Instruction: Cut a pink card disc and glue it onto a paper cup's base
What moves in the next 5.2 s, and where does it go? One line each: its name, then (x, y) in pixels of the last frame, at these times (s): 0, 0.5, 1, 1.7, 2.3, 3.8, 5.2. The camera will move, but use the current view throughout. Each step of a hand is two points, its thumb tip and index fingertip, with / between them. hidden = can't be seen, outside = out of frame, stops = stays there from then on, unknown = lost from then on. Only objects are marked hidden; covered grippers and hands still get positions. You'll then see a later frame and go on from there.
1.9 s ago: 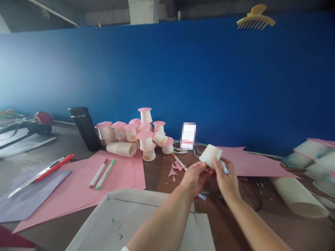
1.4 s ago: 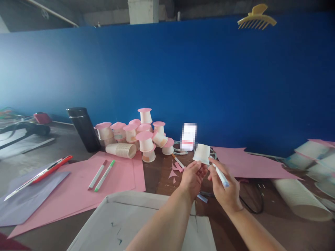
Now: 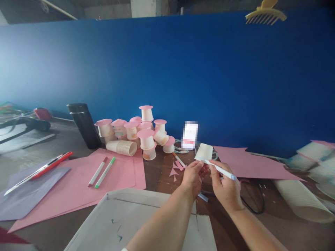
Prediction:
white marker with light blue end: (221, 170) (221, 170) (223, 170) (222, 169) (224, 169) (228, 170) (229, 168)
left hand: (205, 160)/(204, 163) (206, 160)/(205, 163) (207, 161)/(206, 163) (209, 162)/(208, 163) (210, 163)/(211, 165) (208, 168)/(212, 175) (199, 158)/(200, 160)
right hand: (212, 166)/(210, 161) (212, 166)/(210, 162) (214, 167)/(211, 161) (212, 166)/(210, 161) (214, 165)/(211, 160) (216, 165)/(214, 160) (220, 163)/(221, 156)

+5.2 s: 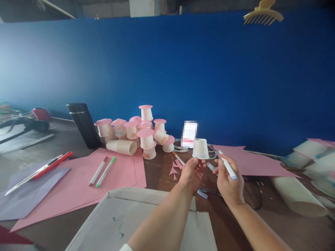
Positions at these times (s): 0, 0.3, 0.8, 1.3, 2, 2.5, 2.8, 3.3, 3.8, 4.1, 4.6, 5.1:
plain white paper cup: (200, 149) (202, 150) (219, 156) (212, 154) (209, 150) (179, 156) (183, 159) (184, 159) (177, 156) (173, 152) stops
white marker with light blue end: (228, 166) (229, 164) (242, 166) (236, 165) (238, 162) (241, 160) (218, 173) (235, 202) (262, 202) (225, 168) (246, 194) (266, 192)
black-handled scissors: hidden hidden (226, 196) (226, 196) (226, 196) (226, 196) (226, 196) (232, 205) (280, 248) stops
clear glue pen with blue label: (211, 167) (211, 167) (211, 167) (211, 167) (211, 167) (211, 167) (211, 167) (211, 167) (211, 167) (215, 169) (235, 194) (277, 219)
left hand: (198, 157)/(199, 158) (203, 157)/(202, 160) (216, 171)/(223, 171) (210, 167)/(212, 168) (205, 157)/(205, 160) (178, 165)/(176, 168) (181, 168)/(179, 171) (181, 169)/(180, 172) (177, 165)/(176, 170) (173, 162)/(172, 166) stops
right hand: (219, 161)/(219, 155) (220, 158)/(224, 155) (232, 154)/(226, 154) (227, 155)/(226, 151) (229, 154)/(230, 151) (234, 156)/(232, 152) (212, 176)/(213, 176) (245, 210)/(234, 211) (247, 206)/(252, 206) (218, 173)/(220, 171) (238, 199)/(238, 195) (243, 186)/(245, 184)

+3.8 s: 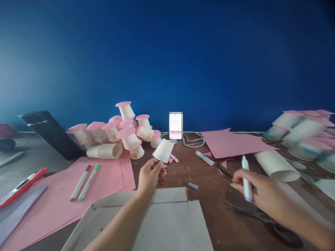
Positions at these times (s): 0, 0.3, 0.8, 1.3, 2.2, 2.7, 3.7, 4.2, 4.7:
plain white paper cup: (163, 151) (159, 148) (159, 149) (159, 148) (160, 149) (161, 149) (161, 156) (165, 161) (164, 163)
white marker with light blue end: (246, 179) (213, 153) (233, 174) (250, 168) (232, 151) (221, 162) (194, 186) (215, 213) (235, 226)
clear glue pen with blue label: (205, 158) (203, 157) (222, 177) (259, 194) stops
pink card sheet with cut edge: (234, 144) (234, 144) (234, 144) (234, 144) (235, 142) (225, 148) (201, 161) (198, 176) (193, 190)
left hand: (164, 160)/(164, 165) (160, 158)/(160, 162) (160, 158)/(160, 161) (160, 158)/(160, 163) (161, 158)/(162, 162) (161, 160)/(162, 163) (163, 166)/(164, 169) (166, 173)/(167, 175) (164, 176)/(165, 178)
right hand: (234, 186)/(239, 185) (206, 159)/(208, 157) (226, 180)/(227, 176) (229, 167)/(231, 164) (228, 152)/(227, 151) unknown

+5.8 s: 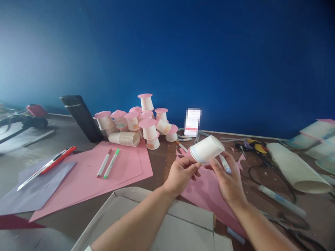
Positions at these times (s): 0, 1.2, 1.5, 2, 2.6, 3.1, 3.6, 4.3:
plain white paper cup: (207, 150) (181, 138) (184, 144) (198, 149) (191, 141) (186, 145) (193, 154) (193, 160)
white marker with light blue end: (224, 162) (219, 167) (218, 169) (225, 175) (222, 172) (215, 165) (232, 164) (235, 163)
pink card sheet with cut edge: (210, 188) (210, 188) (210, 188) (217, 189) (217, 185) (207, 182) (211, 181) (211, 181)
paper cup with pink disc: (149, 128) (149, 128) (149, 128) (149, 128) (139, 149) (149, 161) stops
left hand: (202, 162)/(201, 165) (189, 137)/(181, 132) (189, 144)/(182, 138) (197, 141)/(198, 144) (192, 136)/(187, 135) (191, 145)/(180, 136) (200, 156)/(192, 143) (201, 164)/(193, 151)
right hand: (212, 158)/(214, 153) (207, 161)/(211, 155) (206, 166)/(210, 159) (213, 173)/(215, 165) (209, 174)/(212, 164) (206, 162)/(206, 154) (221, 161)/(217, 153) (226, 159)/(220, 156)

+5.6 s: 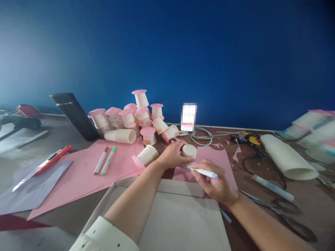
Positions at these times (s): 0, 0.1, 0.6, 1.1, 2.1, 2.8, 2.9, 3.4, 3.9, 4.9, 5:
white marker with light blue end: (202, 172) (197, 174) (192, 172) (194, 172) (206, 168) (210, 161) (210, 161) (211, 157) (210, 157) (210, 153) (210, 154)
right hand: (195, 173)/(192, 169) (192, 175)/(186, 169) (189, 174)/(184, 167) (190, 173)/(184, 168) (200, 168)/(196, 168) (203, 161)/(202, 164) (203, 161)/(202, 165) (205, 157)/(207, 167) (204, 155)/(208, 164) (205, 152)/(209, 162) (205, 152)/(209, 162)

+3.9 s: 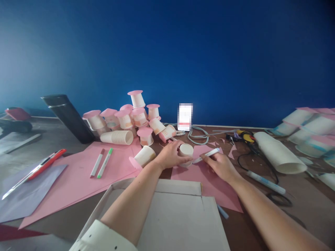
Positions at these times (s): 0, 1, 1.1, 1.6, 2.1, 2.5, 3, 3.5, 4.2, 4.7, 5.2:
white marker with light blue end: (207, 155) (207, 152) (207, 152) (207, 150) (207, 147) (205, 146) (206, 146) (202, 144) (191, 138) (184, 138) (219, 151)
right hand: (201, 154)/(205, 162) (201, 151)/(206, 161) (201, 151)/(206, 160) (201, 148)/(203, 156) (200, 147)/(203, 156) (197, 146)/(200, 155) (197, 146)/(201, 155) (191, 144)/(196, 151) (182, 142)/(189, 145) (176, 142)/(182, 143) (208, 150)/(206, 149)

